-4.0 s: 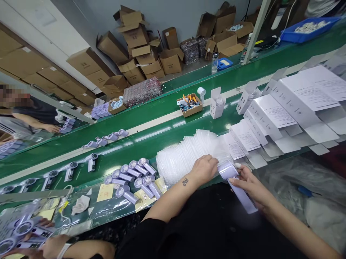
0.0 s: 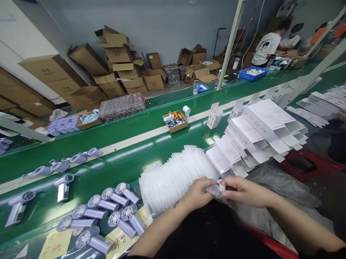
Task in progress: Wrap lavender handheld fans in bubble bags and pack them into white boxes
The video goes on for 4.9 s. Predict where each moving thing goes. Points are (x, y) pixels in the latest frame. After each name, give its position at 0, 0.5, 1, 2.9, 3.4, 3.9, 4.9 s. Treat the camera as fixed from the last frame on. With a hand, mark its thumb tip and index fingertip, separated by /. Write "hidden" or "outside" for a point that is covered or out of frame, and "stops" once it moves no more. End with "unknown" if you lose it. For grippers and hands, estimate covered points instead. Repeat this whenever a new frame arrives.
lavender handheld fan: (217, 191) (174, 149) (187, 119) hidden hidden hidden hidden
clear bubble bag: (216, 190) (172, 148) (187, 119) hidden hidden hidden hidden
white product box: (218, 161) (213, 140) (193, 129) (206, 122) stops
lavender handheld fan: (133, 219) (133, 219) hidden (151, 210) (255, 183) (232, 181) (237, 193)
clear bubble bag: hidden hidden hidden hidden (204, 163) (207, 159) (210, 170)
left hand: (219, 196)/(218, 188) (164, 148)/(166, 150) (186, 123)/(183, 120) (155, 210)/(157, 221) (218, 183)/(217, 182) (216, 173)/(217, 173) (223, 188)/(226, 189)
right hand: (227, 194)/(225, 195) (217, 143)/(213, 144) (196, 127)/(191, 120) (184, 210)/(184, 210) (253, 178)/(250, 175) (229, 174)/(223, 170) (228, 183)/(228, 176)

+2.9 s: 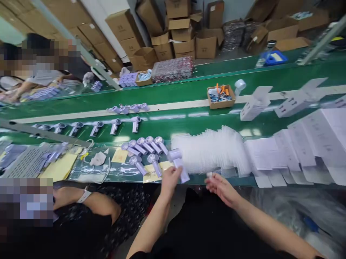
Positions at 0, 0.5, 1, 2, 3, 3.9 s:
lavender handheld fan: (179, 165) (317, 200) (281, 182) (283, 197) (293, 174) (218, 122)
clear bubble bag: hidden (240, 150) (249, 147) (251, 159) (288, 171) (217, 122)
white product box: (258, 160) (258, 160) (258, 160) (258, 160) (258, 160) (252, 122)
left hand: (183, 166)/(182, 174) (250, 176)/(249, 174) (256, 165)/(257, 166) (262, 184)/(265, 186) (294, 187)/(284, 160) (205, 111)/(202, 113)
right hand: (210, 180)/(208, 180) (317, 195)/(310, 189) (278, 174)/(268, 167) (274, 182)/(274, 175) (318, 182)/(310, 182) (268, 117)/(261, 107)

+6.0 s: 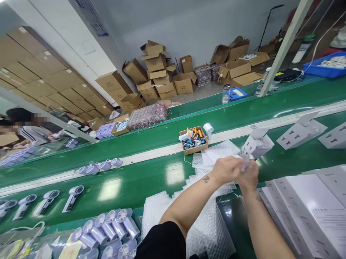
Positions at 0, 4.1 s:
stack of bubble bags: (197, 201) (196, 231)
left hand: (233, 159)/(234, 159) outside
right hand: (236, 163)/(248, 155) outside

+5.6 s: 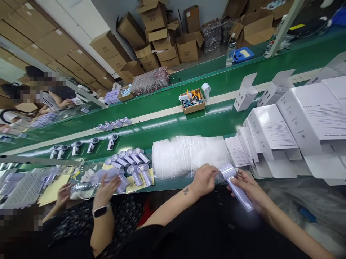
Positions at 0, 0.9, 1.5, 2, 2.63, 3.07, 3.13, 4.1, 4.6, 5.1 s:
lavender handheld fan: (237, 186) (231, 183) (233, 182) (235, 182) (224, 169) (220, 169) (222, 170) (220, 148) (220, 145) (220, 145)
clear bubble bag: (212, 157) (212, 152) (214, 152) (222, 153) (224, 147) (215, 155) (213, 157) (218, 147) (219, 143) (219, 143)
lavender handheld fan: hidden (156, 177) (156, 177) (156, 177) (156, 177) (156, 177) (156, 177) (156, 176) (180, 181) (246, 205)
left hand: (214, 171)/(216, 172) (218, 165)/(216, 165) (215, 165)/(214, 166) (225, 175)/(225, 176) (216, 172)/(215, 162) (204, 161)/(205, 160) (203, 162)/(205, 161) (160, 182)/(155, 186) (179, 186)/(178, 192) (216, 169)/(216, 169)
right hand: (232, 179)/(232, 170) (226, 175)/(230, 168) (228, 175)/(233, 167) (236, 177)/(243, 184) (225, 164)/(228, 167) (220, 167)/(225, 172) (222, 167)/(228, 173) (213, 156)/(223, 152) (208, 179)/(204, 179) (248, 199)/(244, 192)

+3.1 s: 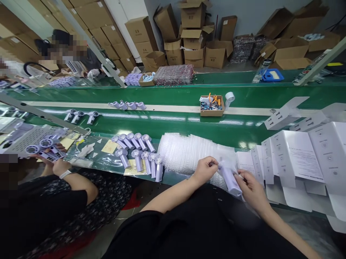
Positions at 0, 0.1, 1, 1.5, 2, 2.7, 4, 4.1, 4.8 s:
lavender handheld fan: (230, 178) (232, 180) (229, 158) (230, 154) stops
clear bubble bag: (228, 163) (226, 164) (228, 156) (230, 152) stops
lavender handheld fan: (159, 168) (159, 168) (159, 167) (187, 178) (249, 221) (235, 202) (209, 175) (206, 167) (223, 111)
clear bubble bag: hidden hidden hidden hidden (222, 163) (221, 170) (210, 176) (206, 167) (223, 110)
white product box: hidden hidden hidden (258, 165) (258, 165) (258, 165) (262, 168) (261, 167) (225, 121)
left hand: (217, 166)/(218, 165) (217, 167)/(219, 165) (162, 173)/(156, 176) (186, 182)/(182, 188) (223, 177)/(222, 177) (216, 180)/(217, 180) (203, 166)/(202, 164) (196, 160)/(196, 154) (218, 111)/(218, 108)
right hand: (235, 176)/(238, 182) (238, 176)/(241, 184) (223, 164)/(233, 162) (217, 184)/(212, 183) (253, 216)/(249, 208) (234, 188)/(230, 185) (278, 174)/(293, 182) (281, 169)/(289, 176) (225, 126)/(227, 122)

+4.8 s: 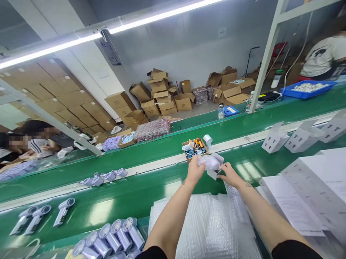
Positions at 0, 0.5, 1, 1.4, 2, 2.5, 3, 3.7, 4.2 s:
stack of bubble bags: (197, 227) (197, 227) (197, 227) (197, 227) (197, 227) (197, 227) (197, 227) (205, 226) (201, 231)
lavender handheld fan: (235, 198) (235, 198) (238, 203) (237, 201) (194, 180) (195, 164) (207, 171) hidden hidden
clear bubble bag: (234, 196) (234, 196) (237, 199) (237, 197) (192, 180) (193, 164) (206, 170) hidden hidden
lavender handheld fan: (210, 162) (219, 158) hidden hidden hidden hidden hidden hidden hidden
clear bubble bag: (209, 162) (219, 156) hidden hidden hidden hidden hidden hidden hidden
white product box: (216, 168) (221, 163) (227, 162) stops
white product box: hidden hidden (274, 233) (265, 223) (234, 190) (206, 179) (208, 178) (215, 169) (215, 169)
left hand: (205, 165)/(203, 161) (224, 160)/(218, 155) (248, 222)/(254, 226) (251, 224)/(249, 225) (187, 175)/(185, 172) (181, 162)/(181, 163) (208, 177)/(205, 170) (196, 199)/(194, 195) outside
right hand: (218, 175)/(218, 169) (220, 167)/(222, 158) (286, 250)/(300, 252) (276, 228)/(298, 230) (247, 206)/(253, 205) (207, 173)/(208, 165) (209, 184)/(209, 167) unknown

